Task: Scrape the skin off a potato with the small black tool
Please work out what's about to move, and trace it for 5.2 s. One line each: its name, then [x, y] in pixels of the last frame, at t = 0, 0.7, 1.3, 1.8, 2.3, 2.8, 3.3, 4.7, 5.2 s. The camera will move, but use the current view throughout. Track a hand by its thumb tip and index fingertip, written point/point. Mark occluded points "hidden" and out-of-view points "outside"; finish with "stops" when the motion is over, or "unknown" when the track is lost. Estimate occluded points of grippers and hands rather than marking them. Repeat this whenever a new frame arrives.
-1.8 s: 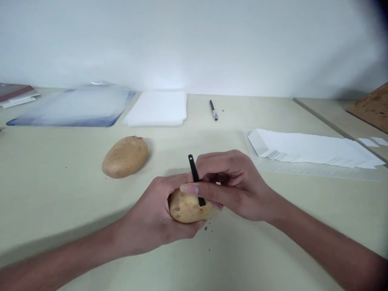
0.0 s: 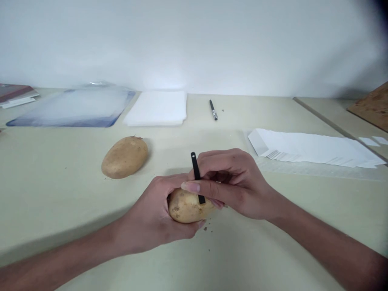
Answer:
right hand: [186, 198]/[207, 204] [187, 199]/[206, 204] [189, 193]/[208, 201] [188, 196]/[206, 202] [189, 193]/[204, 199] [192, 201]/[197, 204] [189, 193]/[216, 201] [189, 199]/[206, 204] [189, 200]/[198, 202]

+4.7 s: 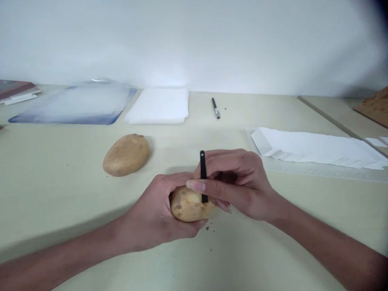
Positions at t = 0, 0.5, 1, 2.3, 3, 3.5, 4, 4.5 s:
small flat black scraping tool: [204, 176] [206, 177] [216, 170] [248, 209] [249, 210] [258, 156] [263, 152] [238, 184]
left hand: [205, 223]/[208, 215] [208, 219]/[206, 213] [206, 220]/[216, 202] [209, 224]/[213, 176] [207, 222]/[214, 178] [207, 227]/[212, 178] [216, 236]/[214, 181] [209, 229]/[221, 196]
right hand: [192, 199]/[210, 204] [193, 200]/[202, 202] [202, 191]/[209, 190] [207, 212]/[205, 208] [216, 209]/[216, 208] [251, 165]/[238, 145] [250, 159]/[251, 165] [233, 193]/[229, 187]

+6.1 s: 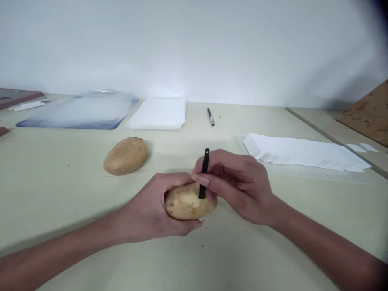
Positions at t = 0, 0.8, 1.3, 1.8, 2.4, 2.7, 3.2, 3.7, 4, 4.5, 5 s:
small flat black scraping tool: [204, 172] [202, 171] [199, 177] [206, 177] [203, 177] [203, 179] [206, 176] [205, 175] [203, 182] [207, 172] [209, 169]
right hand: [200, 185]/[197, 181] [195, 181]/[197, 182] [191, 189]/[198, 191] [197, 188]/[202, 192] [193, 192]/[200, 192] [196, 195]/[200, 195] [200, 186]/[203, 189] [198, 186]/[203, 189] [197, 191]/[196, 192] [201, 180]/[203, 182] [203, 175]/[205, 178]

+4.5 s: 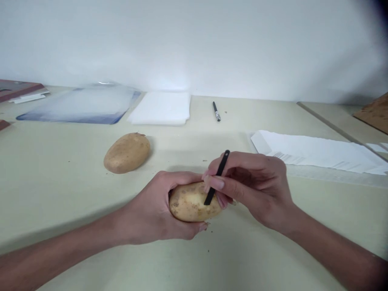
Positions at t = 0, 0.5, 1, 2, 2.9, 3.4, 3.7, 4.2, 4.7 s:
small flat black scraping tool: [217, 176] [220, 173] [213, 181] [217, 179] [215, 181] [216, 185] [216, 179] [210, 196] [217, 184]
right hand: [210, 185]/[212, 188] [212, 179]/[215, 183] [203, 195]/[214, 199] [209, 187]/[213, 192] [207, 191]/[211, 196] [207, 195]/[209, 199] [207, 185]/[211, 193] [205, 205]/[207, 209] [209, 196]/[206, 198]

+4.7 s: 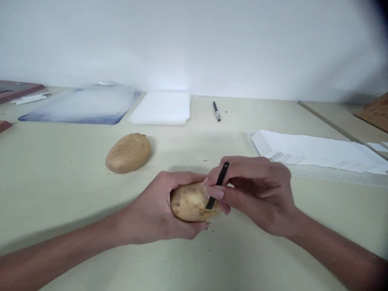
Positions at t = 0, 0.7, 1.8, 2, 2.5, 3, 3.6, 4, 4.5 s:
small flat black scraping tool: [218, 184] [223, 187] [220, 189] [218, 190] [217, 192] [220, 184] [223, 189] [227, 183] [225, 186]
left hand: [207, 225]/[216, 207] [208, 227]/[222, 194] [209, 225]/[204, 207] [209, 225]/[206, 209] [209, 226]/[213, 205] [207, 225]/[216, 207] [208, 223]/[218, 203] [208, 226]/[218, 205] [208, 225]/[217, 210]
right hand: [211, 196]/[208, 198] [214, 198]/[215, 201] [212, 200]/[213, 206] [211, 197]/[210, 207] [210, 199]/[207, 202] [212, 195]/[209, 196] [216, 201]/[217, 201] [219, 196]/[218, 197] [218, 197]/[217, 198]

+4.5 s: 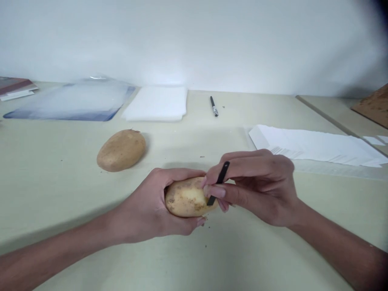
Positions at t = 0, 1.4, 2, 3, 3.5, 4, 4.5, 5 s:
small flat black scraping tool: [219, 183] [220, 177] [216, 183] [221, 194] [206, 195] [205, 198] [215, 196] [220, 196]
left hand: [203, 222]/[212, 207] [201, 223]/[217, 200] [203, 224]/[211, 207] [204, 222]/[213, 183] [203, 215]/[218, 200] [204, 221]/[218, 189] [203, 224]/[216, 185] [205, 225]/[211, 179]
right hand: [212, 193]/[210, 195] [208, 183]/[208, 186] [207, 194]/[205, 198] [208, 205]/[206, 207] [200, 206]/[207, 220] [200, 210]/[224, 233] [207, 206]/[203, 214] [209, 210]/[205, 209]

